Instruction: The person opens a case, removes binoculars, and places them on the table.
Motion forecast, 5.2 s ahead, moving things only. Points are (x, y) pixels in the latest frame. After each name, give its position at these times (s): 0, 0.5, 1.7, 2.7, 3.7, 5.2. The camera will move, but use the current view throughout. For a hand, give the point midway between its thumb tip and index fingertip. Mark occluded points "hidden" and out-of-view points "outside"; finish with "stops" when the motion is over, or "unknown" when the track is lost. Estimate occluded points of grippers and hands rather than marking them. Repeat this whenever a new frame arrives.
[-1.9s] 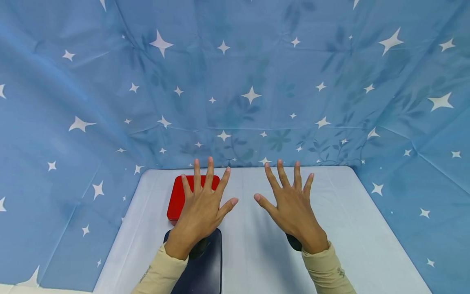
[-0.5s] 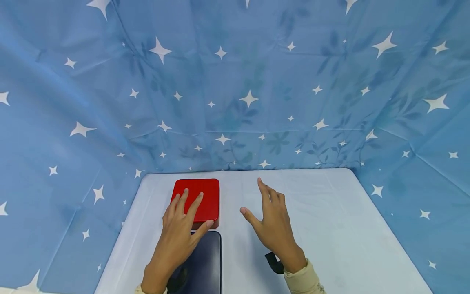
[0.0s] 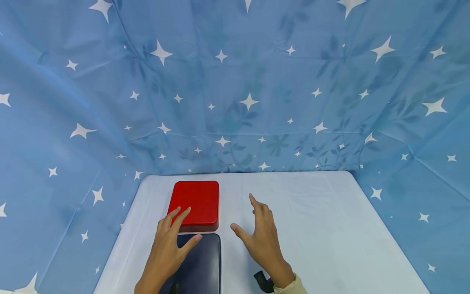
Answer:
dark blue tin lid: (191, 268) (191, 268) (191, 268) (188, 268) (203, 262) (254, 264)
left hand: (199, 223) (187, 238) (178, 257) (177, 260) (191, 256) (238, 261)
right hand: (244, 211) (232, 225) (218, 249) (215, 256) (231, 250) (279, 253)

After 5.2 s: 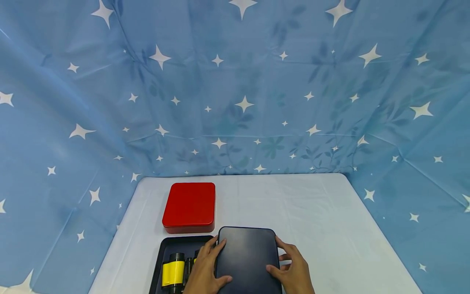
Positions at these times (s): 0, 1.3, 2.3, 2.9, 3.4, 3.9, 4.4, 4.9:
dark blue tin lid: (248, 261) (260, 264) (264, 268) (263, 270) stops
left hand: (233, 261) (248, 266) (252, 269) (251, 270) (252, 268) (249, 256) (222, 252) (198, 255)
right hand: (274, 252) (287, 258) (289, 262) (288, 264) (288, 265) (278, 251) (253, 244) (228, 242)

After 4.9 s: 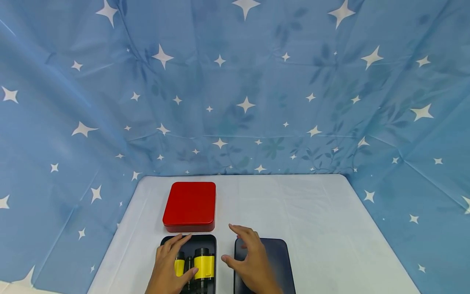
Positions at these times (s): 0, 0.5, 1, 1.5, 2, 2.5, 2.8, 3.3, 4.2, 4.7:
yellow and black binoculars: (189, 269) (189, 269) (189, 269) (189, 269) (190, 269) (190, 267) (190, 267) (187, 266) (194, 261) (212, 258)
left hand: (198, 254) (190, 260) (189, 264) (190, 269) (188, 269) (186, 268) (185, 268) (180, 266) (186, 259) (203, 256)
right hand: (228, 242) (208, 250) (201, 256) (199, 259) (201, 262) (202, 263) (202, 263) (201, 262) (210, 255) (228, 251)

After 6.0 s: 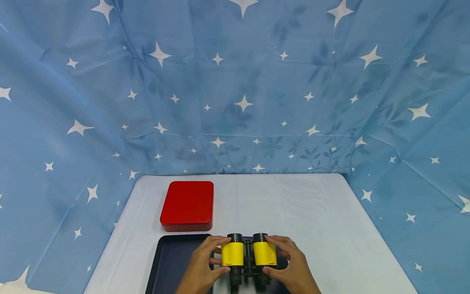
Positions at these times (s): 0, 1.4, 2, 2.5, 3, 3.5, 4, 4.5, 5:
yellow and black binoculars: (249, 258) (279, 261) (287, 262) (294, 263) (299, 263) (309, 264) (316, 267) (321, 268) (323, 269)
left hand: (235, 256) (262, 255) (268, 256) (276, 258) (281, 258) (291, 260) (301, 261) (306, 263) (308, 265)
right hand: (266, 252) (299, 258) (305, 258) (313, 260) (319, 261) (329, 263) (337, 265) (343, 268) (345, 270)

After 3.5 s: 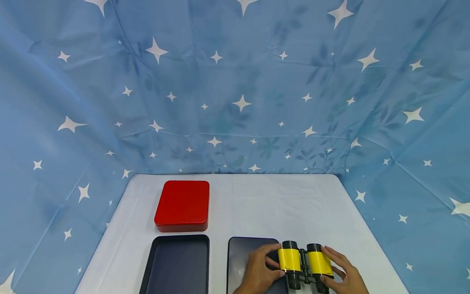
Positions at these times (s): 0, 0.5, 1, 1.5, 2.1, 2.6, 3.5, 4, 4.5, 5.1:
yellow and black binoculars: (305, 265) (312, 268) (317, 269) stops
left hand: (287, 260) (296, 262) (302, 264) (303, 266) (304, 264) (298, 246) (263, 235) (242, 230) (225, 226) (207, 218)
right hand: (324, 263) (332, 265) (337, 268) (340, 270) (341, 269) (330, 250) (289, 232) (270, 224) (253, 218) (237, 212)

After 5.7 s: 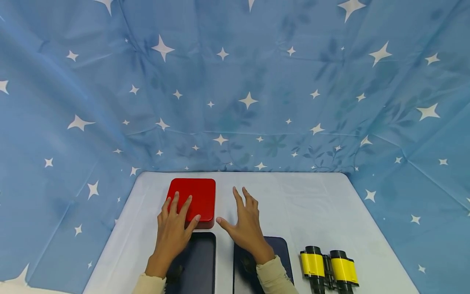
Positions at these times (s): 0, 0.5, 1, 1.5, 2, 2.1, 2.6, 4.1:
red tin lid: (190, 199) (190, 199) (190, 199) (191, 200) (191, 200) (190, 200) (191, 198) (231, 193)
left hand: (197, 209) (188, 203) (183, 198) (181, 200) (180, 201) (180, 201) (179, 201) (220, 198)
right hand: (229, 204) (223, 197) (214, 195) (210, 198) (208, 201) (208, 201) (209, 201) (251, 196)

